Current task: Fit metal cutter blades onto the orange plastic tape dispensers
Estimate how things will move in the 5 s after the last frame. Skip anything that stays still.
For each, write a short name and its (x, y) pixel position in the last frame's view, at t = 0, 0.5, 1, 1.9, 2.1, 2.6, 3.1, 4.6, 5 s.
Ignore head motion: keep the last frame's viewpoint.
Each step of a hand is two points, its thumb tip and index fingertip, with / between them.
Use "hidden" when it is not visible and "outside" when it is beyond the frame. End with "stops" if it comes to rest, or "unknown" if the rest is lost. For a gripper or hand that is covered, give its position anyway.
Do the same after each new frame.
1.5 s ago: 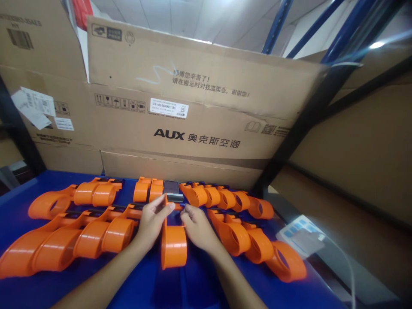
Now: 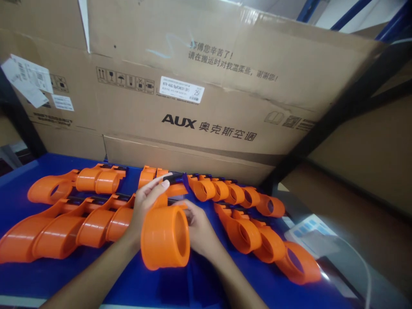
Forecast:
orange tape dispenser: (165, 230) (178, 233) (175, 235) (180, 242) (179, 237) (179, 239) (177, 238) (172, 244) (175, 240)
black plastic guard plate: (173, 177) (183, 183) (182, 190) (182, 194) (177, 190) (178, 193) (178, 192) (179, 198) (177, 194)
left hand: (171, 180)/(174, 176) (179, 186)/(179, 178) (182, 191)/(181, 185) (186, 197)/(184, 196) (182, 190)/(181, 189) (185, 194)/(183, 194) (184, 194)/(183, 193) (184, 197)/(184, 196) (181, 194)/(181, 194)

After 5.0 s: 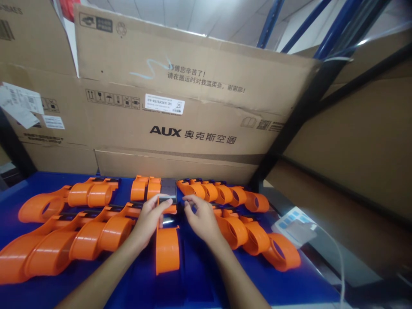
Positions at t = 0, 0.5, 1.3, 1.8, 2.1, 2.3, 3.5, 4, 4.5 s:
orange tape dispenser: (167, 244) (164, 248) (161, 245) (163, 246) (163, 245) (165, 247) (160, 240) (157, 236) (154, 231)
metal cutter blade: hidden hidden (166, 195) (168, 196) (168, 196) (170, 198) (185, 195) (166, 220) hidden
black plastic guard plate: (167, 199) (175, 203) (180, 210) hidden hidden hidden hidden hidden hidden
left hand: (171, 199)/(171, 199) (169, 195)/(172, 204) (161, 191)/(165, 195) (163, 192)/(166, 195) (164, 192)/(167, 196) (167, 193)/(168, 197) (167, 197)/(167, 194) unknown
right hand: (186, 202)/(182, 199) (178, 206)/(174, 201) (177, 209)/(175, 206) (176, 213)/(175, 203) (177, 216)/(177, 209) (180, 208)/(177, 204) (189, 194)/(188, 196) (172, 216)/(169, 218) (178, 205)/(173, 203)

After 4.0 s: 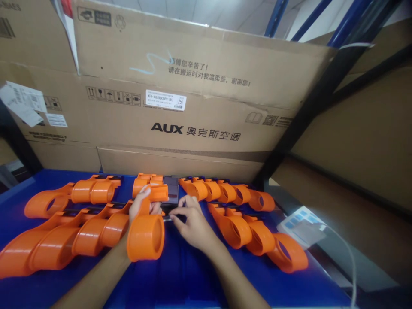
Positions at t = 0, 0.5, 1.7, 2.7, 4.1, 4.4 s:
orange tape dispenser: (158, 234) (155, 229) (157, 203) (157, 183) stops
orange tape dispenser: (116, 227) (116, 227) (116, 227) (117, 234) (180, 237) (172, 236)
black plastic guard plate: hidden hidden hidden hidden (184, 193) (175, 192)
right hand: (173, 214)/(170, 216) (180, 203)/(174, 201) (187, 217)/(181, 187) (196, 200)/(178, 198) (181, 202)/(183, 185) (179, 204)/(180, 201)

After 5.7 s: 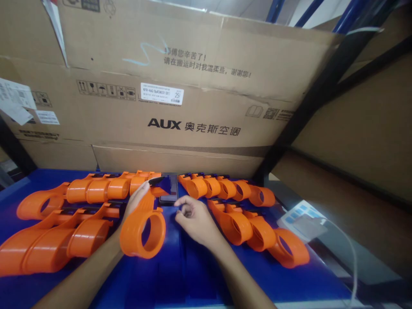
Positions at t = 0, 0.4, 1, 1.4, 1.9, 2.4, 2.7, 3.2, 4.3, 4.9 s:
orange tape dispenser: hidden hidden (149, 231) (164, 239) (171, 245) (169, 246) (165, 239) (165, 243) (156, 248) (156, 248)
black plastic guard plate: hidden hidden (162, 185) (169, 191) (170, 197) (169, 197) (166, 193) (166, 197) stops
right hand: (178, 214)/(176, 207) (182, 227)/(178, 229) (183, 223)/(178, 225) (177, 207)/(178, 190) (180, 205)/(177, 193) (180, 205)/(176, 191) (180, 208)/(174, 191) (180, 211)/(175, 195) (196, 193)/(190, 194) (192, 208)/(190, 207)

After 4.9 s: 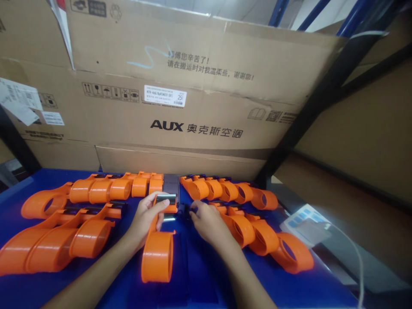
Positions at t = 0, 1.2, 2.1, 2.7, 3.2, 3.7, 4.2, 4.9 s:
orange tape dispenser: (158, 250) (147, 241) (159, 251) (162, 255) (151, 245) (149, 244) (155, 243) (174, 210)
metal cutter blade: hidden (158, 186) (170, 197) (173, 201) (186, 192) hidden hidden hidden
black plastic guard plate: (166, 199) (177, 200) hidden hidden hidden hidden hidden hidden
left hand: (170, 199)/(169, 201) (153, 186)/(159, 188) (171, 198)/(171, 200) (175, 203)/(175, 202) (162, 191)/(164, 193) (159, 188)/(163, 193) (165, 190)/(166, 195) (159, 200)/(161, 180)
right hand: (193, 210)/(192, 209) (184, 204)/(182, 198) (185, 199)/(181, 201) (180, 203)/(180, 204) (193, 193)/(192, 196) (176, 210)/(172, 210) (182, 206)/(177, 199) (174, 227)/(179, 196)

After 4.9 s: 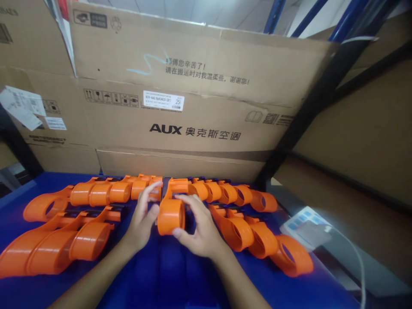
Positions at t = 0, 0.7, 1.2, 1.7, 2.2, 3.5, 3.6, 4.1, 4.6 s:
orange tape dispenser: (171, 212) (142, 225) (123, 230) stops
orange tape dispenser: (198, 190) (198, 190) (198, 190) (198, 190) (195, 193) (171, 221) (172, 231) (171, 242) (169, 243)
left hand: (157, 202)/(159, 183) (137, 233)/(147, 206) (119, 245)/(134, 217) (175, 230)/(178, 207) (169, 197)/(168, 195) (167, 195)/(167, 192) (170, 198)/(171, 192) (168, 202)/(168, 195) (170, 204)/(171, 198)
right hand: (172, 230)/(177, 198) (207, 199)/(196, 187) (196, 196)/(198, 187) (194, 195)/(200, 191) (196, 192)/(199, 191) (188, 214)/(187, 214) (193, 200)/(190, 204) (185, 210)/(185, 214) (185, 209)/(187, 220)

